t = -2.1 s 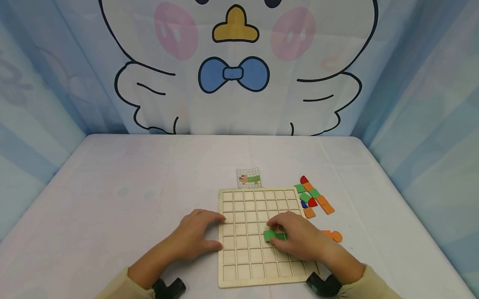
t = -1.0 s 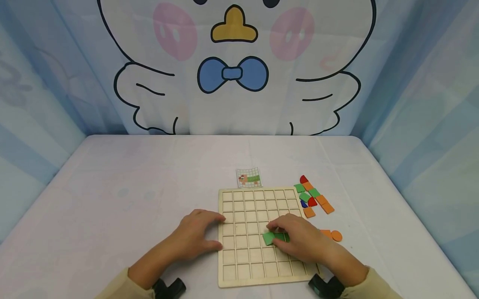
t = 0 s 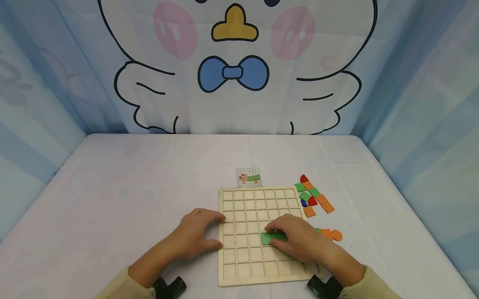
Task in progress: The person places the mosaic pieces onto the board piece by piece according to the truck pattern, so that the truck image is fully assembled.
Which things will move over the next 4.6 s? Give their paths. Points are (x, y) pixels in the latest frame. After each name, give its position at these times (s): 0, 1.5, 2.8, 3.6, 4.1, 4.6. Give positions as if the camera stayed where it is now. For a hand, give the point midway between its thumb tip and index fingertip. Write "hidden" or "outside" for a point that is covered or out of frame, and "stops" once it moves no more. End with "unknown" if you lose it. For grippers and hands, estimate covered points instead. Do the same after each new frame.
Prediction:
right hand: (267, 235) (268, 237) (308, 197) (306, 193) stops

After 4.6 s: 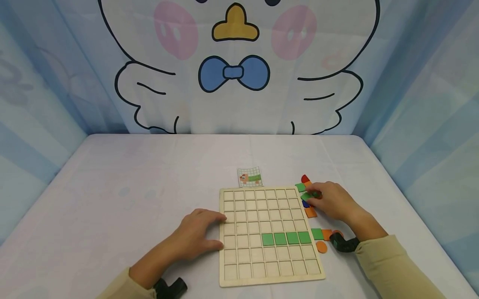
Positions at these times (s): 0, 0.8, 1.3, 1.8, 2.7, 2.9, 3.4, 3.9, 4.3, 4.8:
green square tile: (307, 197) (308, 197) (307, 197) (308, 196) (298, 198) (293, 202) (280, 213) (273, 224) (270, 226) (269, 226)
right hand: (306, 195) (307, 195) (306, 196) (306, 194) (298, 196) (293, 199) (280, 210) (272, 221) stops

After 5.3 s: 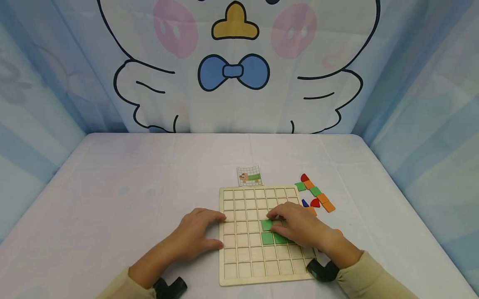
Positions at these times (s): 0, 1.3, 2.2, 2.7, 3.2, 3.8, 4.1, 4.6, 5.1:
green square tile: (317, 233) (317, 233) (317, 233) (317, 233) (317, 231) (316, 228) (315, 226) (314, 226) (314, 221)
right hand: (271, 222) (272, 219) (308, 215) (316, 222) (316, 224) (315, 225) (315, 224) stops

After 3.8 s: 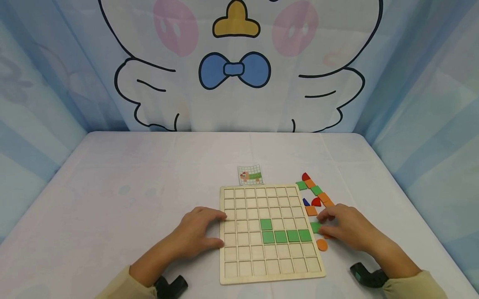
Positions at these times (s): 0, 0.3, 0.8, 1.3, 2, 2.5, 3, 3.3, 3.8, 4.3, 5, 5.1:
green square tile: (317, 228) (316, 225) (315, 225) (315, 220) (296, 219) (287, 220) (282, 223) (280, 223) stops
right hand: (316, 225) (316, 223) (315, 224) (315, 221) (298, 217) (288, 218) (283, 221) stops

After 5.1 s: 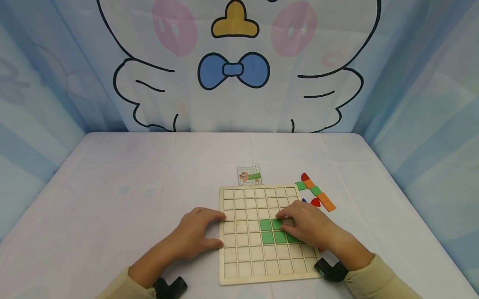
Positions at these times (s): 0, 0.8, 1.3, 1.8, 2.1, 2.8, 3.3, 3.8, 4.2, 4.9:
green square tile: (316, 191) (316, 191) (316, 191) (316, 191) (316, 191) (316, 190) (317, 190) (310, 197) (301, 207) (291, 218)
right hand: (279, 221) (306, 197) (316, 191) (317, 190) (316, 191) (316, 191) (319, 190) (312, 197) (303, 207) (293, 217)

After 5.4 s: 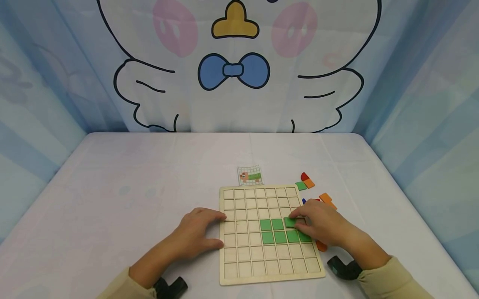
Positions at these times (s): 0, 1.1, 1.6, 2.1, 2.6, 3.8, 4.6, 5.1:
right hand: (292, 221) (292, 220) (295, 210) (303, 193) stops

